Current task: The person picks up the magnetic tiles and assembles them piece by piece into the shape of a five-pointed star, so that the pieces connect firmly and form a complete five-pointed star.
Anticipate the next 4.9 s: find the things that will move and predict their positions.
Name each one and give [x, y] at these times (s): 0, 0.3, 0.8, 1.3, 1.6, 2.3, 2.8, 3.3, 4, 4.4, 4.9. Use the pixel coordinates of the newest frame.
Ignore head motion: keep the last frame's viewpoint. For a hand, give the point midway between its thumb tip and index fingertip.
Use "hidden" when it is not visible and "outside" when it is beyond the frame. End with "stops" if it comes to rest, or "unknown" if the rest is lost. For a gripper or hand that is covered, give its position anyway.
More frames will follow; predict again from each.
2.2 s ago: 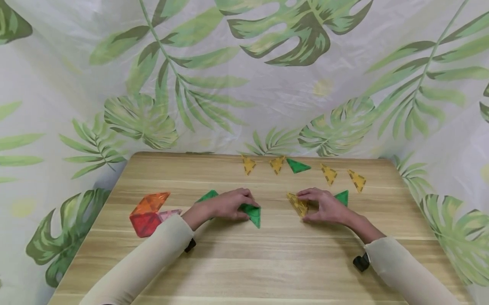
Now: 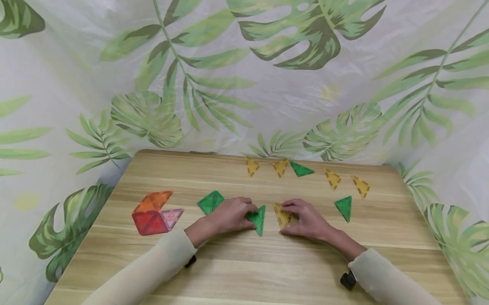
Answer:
green triangle tile: [258, 219] [259, 218] [258, 216] [253, 213] stops
yellow triangle tile: [282, 216] [278, 216] [270, 217] [264, 214] stops
yellow triangle tile: [252, 166] [252, 166] [252, 166] [252, 166] [252, 166] [252, 166] [252, 167] [252, 166] [243, 169] [242, 174] [240, 175]
green triangle tile: [345, 207] [345, 207] [345, 207] [345, 207] [345, 207] [345, 207] [345, 207] [343, 207] [341, 208] [331, 206] [334, 210]
left hand: [248, 219] [250, 218] [249, 214] [244, 211] [241, 200] [237, 172] [240, 173] [241, 174] [232, 176] stops
right hand: [271, 219] [266, 221] [259, 220] [255, 215] [256, 205] [290, 185] [312, 197] [329, 206] [325, 207] [324, 205] [326, 212]

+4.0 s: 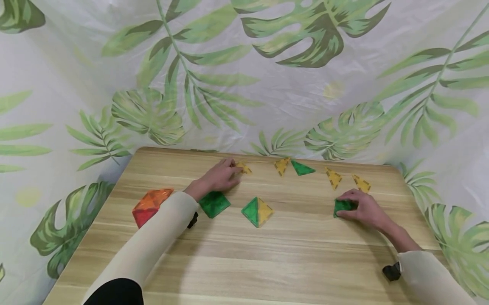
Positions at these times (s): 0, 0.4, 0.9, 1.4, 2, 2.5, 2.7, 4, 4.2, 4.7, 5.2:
yellow triangle tile: [244, 168] [243, 172] [241, 173] stops
green triangle tile: [342, 207] [332, 206] [335, 209] [336, 209] [335, 208] [316, 196] [304, 190] [252, 175] [250, 176] [247, 172] [247, 172]
left hand: [233, 174] [232, 178] [230, 176] [231, 177] [231, 176] [231, 178] [231, 179] [228, 182] [228, 182] [233, 176] [254, 171]
right hand: [326, 206] [325, 204] [327, 211] [327, 212] [328, 213] [308, 200] [296, 194] [242, 181] [240, 181] [251, 177] [299, 174]

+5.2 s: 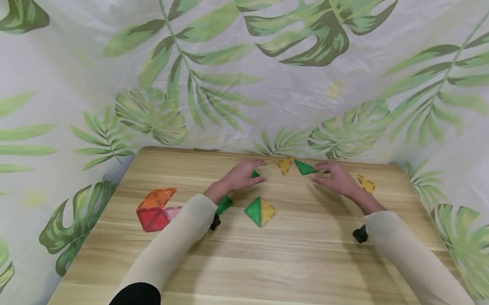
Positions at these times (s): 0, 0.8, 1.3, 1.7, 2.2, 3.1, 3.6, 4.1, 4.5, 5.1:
yellow triangle tile: [284, 165] [285, 166] [286, 165] [284, 170] [280, 174] [275, 184] stops
yellow triangle tile: [338, 177] [337, 178] [337, 178] [337, 180] [329, 188] [297, 189] [291, 187] [286, 185] stops
left hand: [257, 171] [271, 168] [276, 172] [274, 177] [273, 179] [268, 187] [268, 188] [269, 187] [288, 180] [301, 178]
right hand: [303, 174] [326, 181] [326, 182] [326, 185] [320, 192] [287, 192] [279, 191] [278, 189] [309, 181] [343, 185]

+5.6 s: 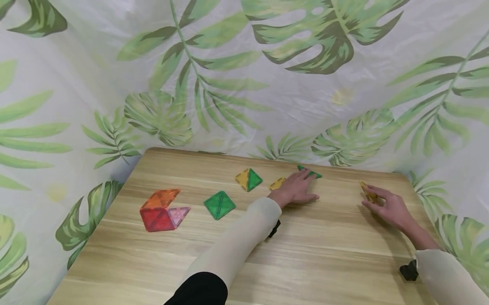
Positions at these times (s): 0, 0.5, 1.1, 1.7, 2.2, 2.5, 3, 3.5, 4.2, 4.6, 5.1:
green triangle tile: [312, 174] [316, 182] [318, 206] stops
yellow triangle tile: [369, 193] [369, 196] [370, 203] [366, 204] [350, 206] [342, 206] [331, 207] stops
left hand: [307, 184] [308, 192] [310, 210] [308, 205] [307, 204] [305, 204] [306, 204] [305, 204] [275, 189] [242, 184] [195, 179]
right hand: [353, 195] [355, 201] [357, 207] [354, 208] [339, 210] [330, 211] [320, 211] [316, 211] [291, 202] [257, 205] [219, 216]

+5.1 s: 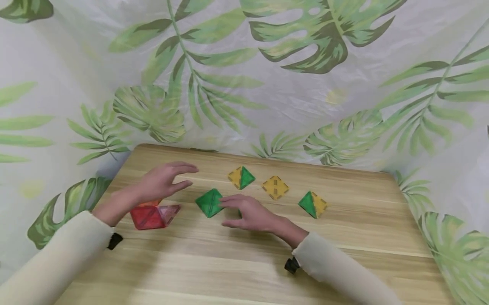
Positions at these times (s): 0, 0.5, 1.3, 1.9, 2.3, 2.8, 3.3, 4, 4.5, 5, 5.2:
red, orange and pink tile assembly: [152, 213] [152, 213] [155, 209] [162, 225] [178, 246] [223, 262] [256, 257] [264, 258] [270, 263] [274, 261] [274, 260]
left hand: [187, 177] [153, 187] [147, 199] [147, 221] [162, 240] [200, 258] [229, 257] [238, 257] [250, 256] [260, 251] [258, 248]
right hand: [212, 214] [183, 214] [159, 217] [168, 231] [186, 252] [227, 264] [257, 259] [266, 264] [274, 271] [277, 274] [277, 269]

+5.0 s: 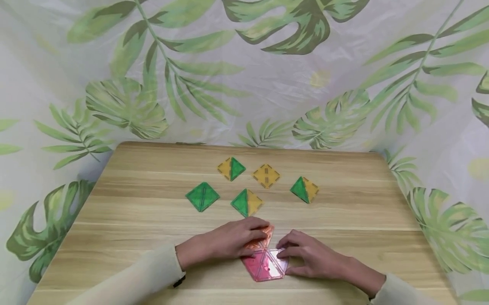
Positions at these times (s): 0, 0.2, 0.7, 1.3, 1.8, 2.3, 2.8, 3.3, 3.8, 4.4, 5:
green triangle tile: [241, 202] [241, 202] [241, 202] [241, 202] [241, 202] [241, 202] [241, 202] [241, 202] [241, 202] [242, 191] [242, 195]
red, orange and pink tile assembly: [264, 253] [264, 253] [265, 253] [268, 249] [270, 242] [267, 238] stops
left hand: [253, 242] [251, 240] [244, 250] [259, 239] [266, 238] [257, 230] [250, 242] [248, 230] [245, 223] [241, 218] [251, 233]
right hand: [271, 263] [271, 259] [260, 239] [271, 242] [277, 246] [271, 227] [267, 230] [260, 231] [259, 232] [259, 236] [266, 233]

